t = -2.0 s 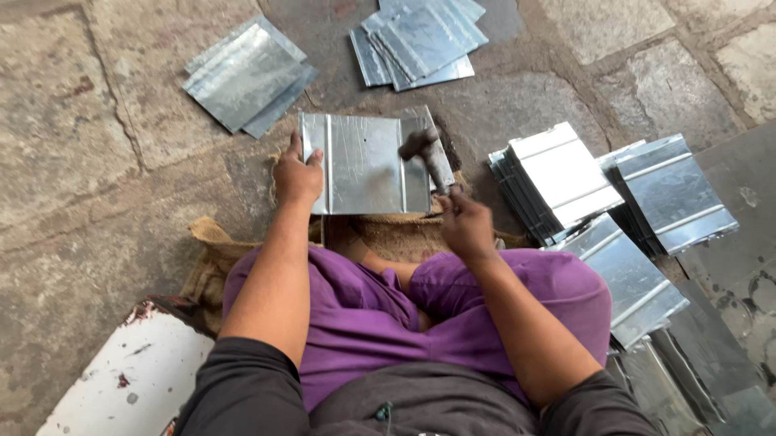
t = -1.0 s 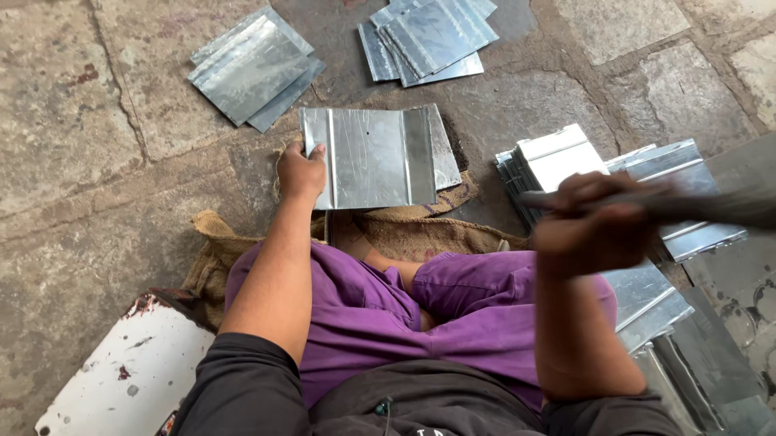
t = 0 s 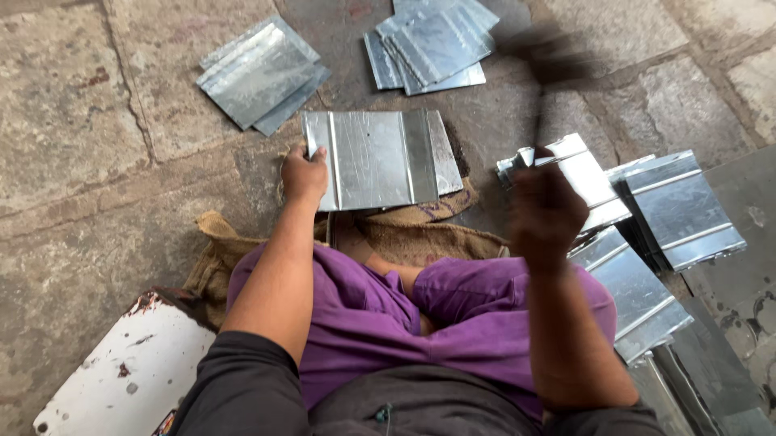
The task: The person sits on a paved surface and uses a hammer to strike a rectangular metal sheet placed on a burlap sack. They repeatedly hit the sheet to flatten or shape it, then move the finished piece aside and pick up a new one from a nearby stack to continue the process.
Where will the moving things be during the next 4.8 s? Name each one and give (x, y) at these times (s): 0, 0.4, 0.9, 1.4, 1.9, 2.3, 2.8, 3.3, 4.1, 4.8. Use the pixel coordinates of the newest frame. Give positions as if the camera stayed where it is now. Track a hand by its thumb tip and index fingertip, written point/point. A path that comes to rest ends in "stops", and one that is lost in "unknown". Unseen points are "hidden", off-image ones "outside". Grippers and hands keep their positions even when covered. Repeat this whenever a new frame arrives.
ball-peen hammer: (538, 115) (449, 172) (458, 192) (643, 224) (687, 182) (468, 156) (452, 175) (441, 199) (463, 162) (524, 185)
right hand: (526, 185)/(526, 172) (465, 205)/(464, 197) (475, 213)/(480, 194) (527, 218)/(534, 202) (576, 196)/(586, 178) (478, 204)/(480, 191) (454, 214)/(456, 206) (464, 223)/(463, 211) (473, 219)/(480, 196) (500, 228)/(504, 209)

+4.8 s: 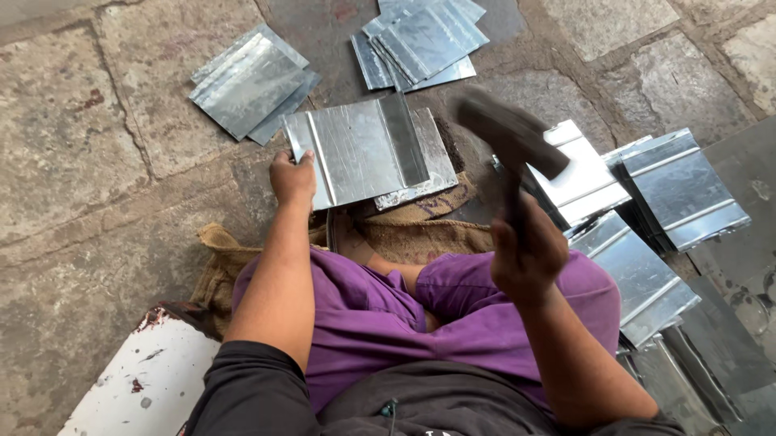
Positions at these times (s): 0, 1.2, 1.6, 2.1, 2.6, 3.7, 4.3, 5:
ball-peen hammer: (513, 176) (447, 169) (436, 177) (466, 176) (480, 199) (708, 134) (673, 158) (690, 239)
ribbed metal sheet with small hole: (355, 153) (362, 157) (360, 154) (362, 154) (376, 160) (363, 151) (358, 144) (361, 145)
left hand: (309, 152)/(302, 155) (314, 155)/(312, 151) (315, 155)/(314, 152) (315, 151)/(299, 154) (306, 173)/(325, 145) (339, 152)/(303, 162) stops
right hand: (491, 220)/(495, 201) (455, 214)/(457, 201) (449, 215)/(452, 201) (469, 205)/(465, 200) (474, 205)/(472, 208) (582, 196)/(586, 186) (544, 203)/(542, 195) (546, 213)/(549, 193)

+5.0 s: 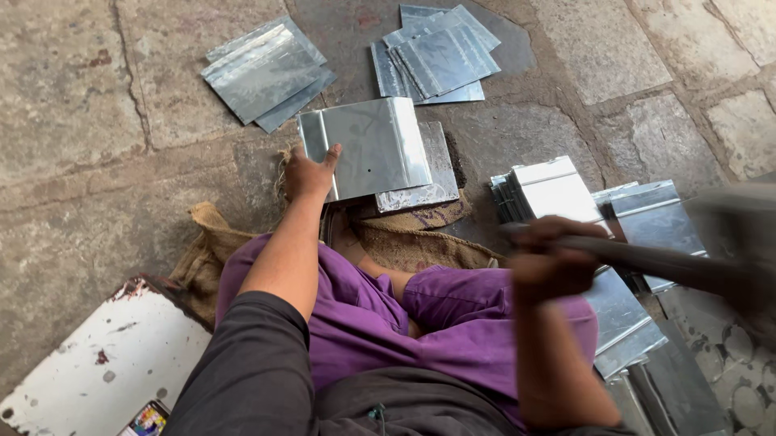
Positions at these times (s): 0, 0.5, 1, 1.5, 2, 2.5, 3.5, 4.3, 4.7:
ball-peen hammer: (667, 264) (698, 220) (610, 133) (472, 162) (435, 182) (514, 194) (675, 167) (490, 180) (686, 141)
ribbed metal sheet with small hole: (365, 150) (366, 152) (367, 160) (364, 159) (364, 155) (364, 164) stops
left hand: (342, 147)/(303, 153) (341, 150)/(307, 155) (338, 155)/(304, 161) (336, 154)/(303, 163) (336, 156)/(304, 170) (335, 160)/(305, 172) (334, 159)/(303, 170) (332, 163)/(303, 177) (332, 166)/(297, 164)
right hand: (541, 229)/(545, 211) (575, 216)/(557, 220) (564, 199)/(549, 207) (478, 205)/(481, 204) (450, 216)/(449, 214) (480, 212)/(474, 205) (562, 213)/(576, 189) (469, 205)/(466, 195) (563, 184)/(567, 167)

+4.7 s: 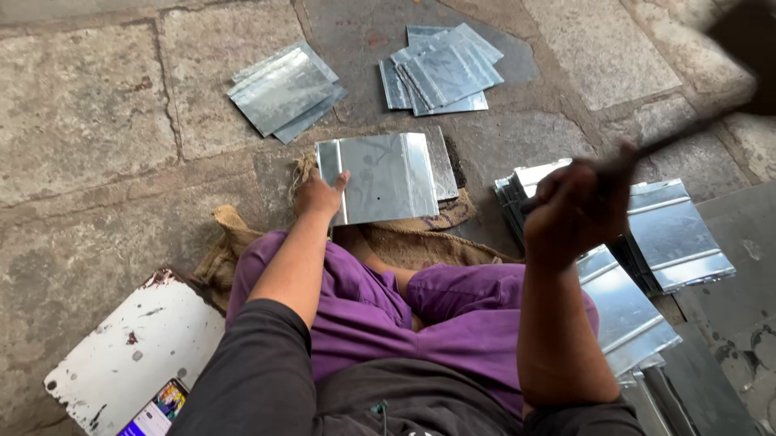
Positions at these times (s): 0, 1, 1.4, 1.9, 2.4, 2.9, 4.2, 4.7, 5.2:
ball-peen hammer: (679, 133) (475, 153) (473, 176) (524, 161) (520, 145) (493, 147) (447, 144) (454, 157) (459, 181)
ribbed metal sheet with small hole: (377, 178) (376, 188) (377, 185) (376, 188) (376, 190) (375, 193) (368, 196) (368, 192) (363, 189)
right hand: (562, 181)/(565, 165) (475, 192)/(475, 192) (457, 209)/(456, 211) (469, 198)/(471, 192) (477, 188)/(481, 176) (467, 188)/(468, 182) (451, 187)/(454, 178) (460, 195)/(465, 183) (464, 210)/(471, 198)

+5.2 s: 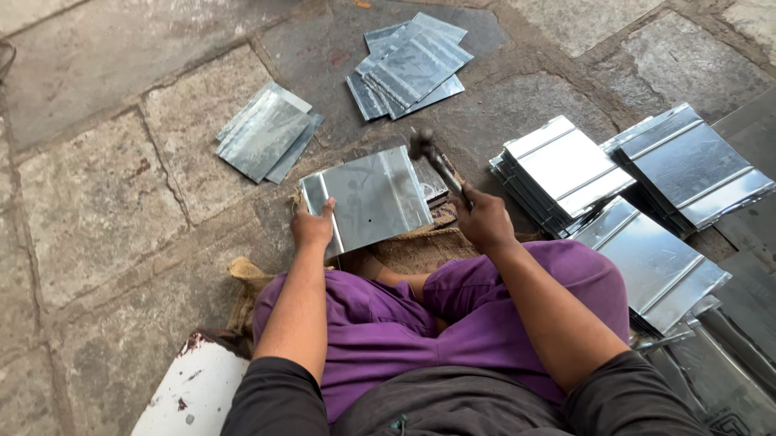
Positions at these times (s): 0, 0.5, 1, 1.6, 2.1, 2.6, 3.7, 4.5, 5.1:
ball-peen hammer: (443, 170) (445, 170) (453, 156) (444, 174) (438, 183) (442, 179) (459, 191) (475, 174) (475, 179)
ribbed metal sheet with small hole: (365, 201) (369, 202) (367, 198) (362, 196) (357, 195) (354, 196) (348, 190) (376, 177) (375, 185)
left hand: (334, 202)/(311, 208) (334, 199)/(312, 198) (332, 197)/(312, 203) (326, 197)/(307, 206) (322, 196)/(307, 207) (318, 197)/(301, 206) (298, 200)/(302, 204) (397, 225)/(400, 239) (334, 193)/(332, 201)
right hand: (456, 197)/(460, 183) (454, 200)/(459, 189) (462, 195)/(464, 190) (453, 207)/(455, 197) (450, 208)/(452, 202) (452, 212)/(454, 201) (460, 220)/(470, 223) (471, 200)/(470, 203) (466, 202)/(466, 201)

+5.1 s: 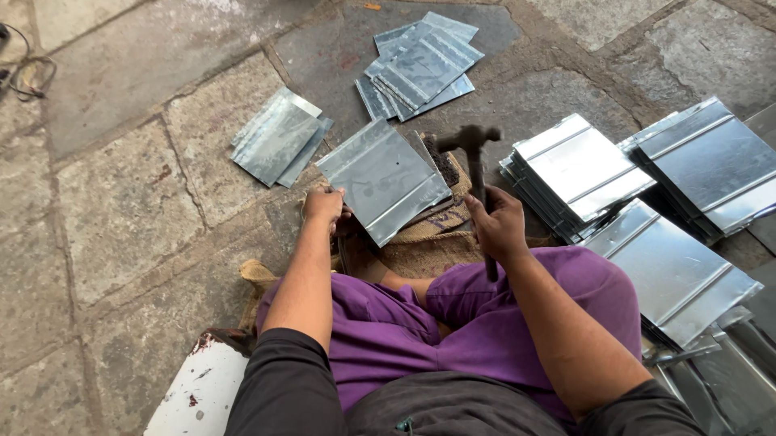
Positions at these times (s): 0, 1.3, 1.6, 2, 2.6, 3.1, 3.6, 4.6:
ball-peen hammer: (477, 176) (459, 198) (466, 174) (577, 169) (587, 163) (576, 98) (471, 127) (430, 181)
ribbed metal sheet with small hole: (382, 180) (362, 174) (356, 173) (362, 176) (362, 180) (361, 181) (367, 187) (361, 195)
left hand: (342, 189)/(340, 196) (323, 184)/(313, 185) (333, 175)/(307, 178) (337, 176)/(305, 177) (337, 176)/(304, 178) (336, 177)/(306, 179) (336, 178)/(305, 182) (332, 188)/(297, 179)
right hand: (466, 199)/(467, 198) (462, 221)/(469, 212) (469, 197)/(476, 177) (486, 185)/(478, 178) (484, 178)/(483, 160) (502, 161)/(499, 154) (472, 162)/(473, 158) (443, 187)/(442, 188)

